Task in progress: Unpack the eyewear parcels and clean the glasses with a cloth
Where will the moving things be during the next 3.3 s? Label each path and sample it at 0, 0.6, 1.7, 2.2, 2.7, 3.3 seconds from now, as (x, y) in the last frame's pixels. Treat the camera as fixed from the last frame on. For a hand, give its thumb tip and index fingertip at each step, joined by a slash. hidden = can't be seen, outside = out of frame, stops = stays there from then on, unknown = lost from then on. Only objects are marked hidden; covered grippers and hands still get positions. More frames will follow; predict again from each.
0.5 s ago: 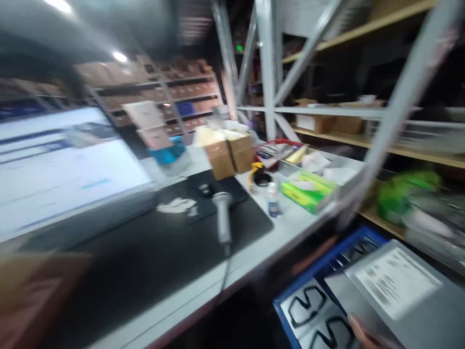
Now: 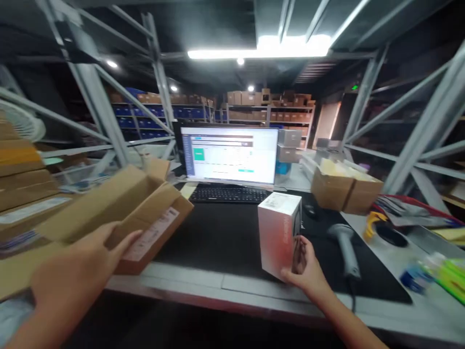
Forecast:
white eyewear product box: (280, 236) (215, 222) (229, 213) stops
yellow label sheet: (187, 190) (187, 190) (187, 190) (182, 194) (180, 196) (168, 194)
right hand: (281, 268)/(296, 237) (226, 246)/(239, 219) unknown

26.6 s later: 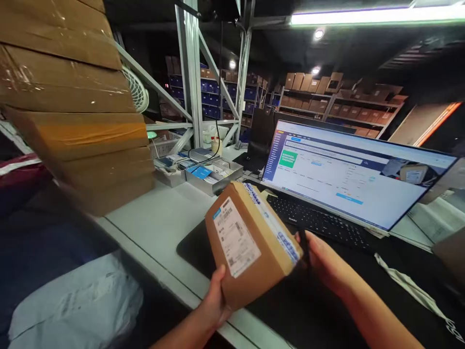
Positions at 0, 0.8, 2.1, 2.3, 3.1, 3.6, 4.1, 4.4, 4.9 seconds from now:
brown parcel with blue-white tape: (251, 242) (264, 242) (256, 238) (259, 239) (267, 239) (272, 242) (273, 242) (273, 242) (272, 247)
black utility knife: (304, 247) (292, 201) (273, 231) (269, 237) (289, 246) (322, 255) (309, 250) (342, 258) (323, 286)
left hand: (229, 259)/(249, 263) (247, 246)/(243, 216) (262, 259)/(256, 253) (260, 259)/(255, 254) (270, 253)/(268, 237) (269, 248)/(268, 244) (266, 248)/(269, 237) (268, 250)/(270, 237) (273, 251)/(265, 241)
right hand: (310, 235)/(299, 239) (288, 208)/(292, 219) (268, 245)/(265, 238) (289, 254)/(280, 238) (315, 262)/(300, 246) (353, 282)/(331, 257) (333, 274)/(317, 254) (372, 287)/(352, 266) (340, 283)/(326, 274)

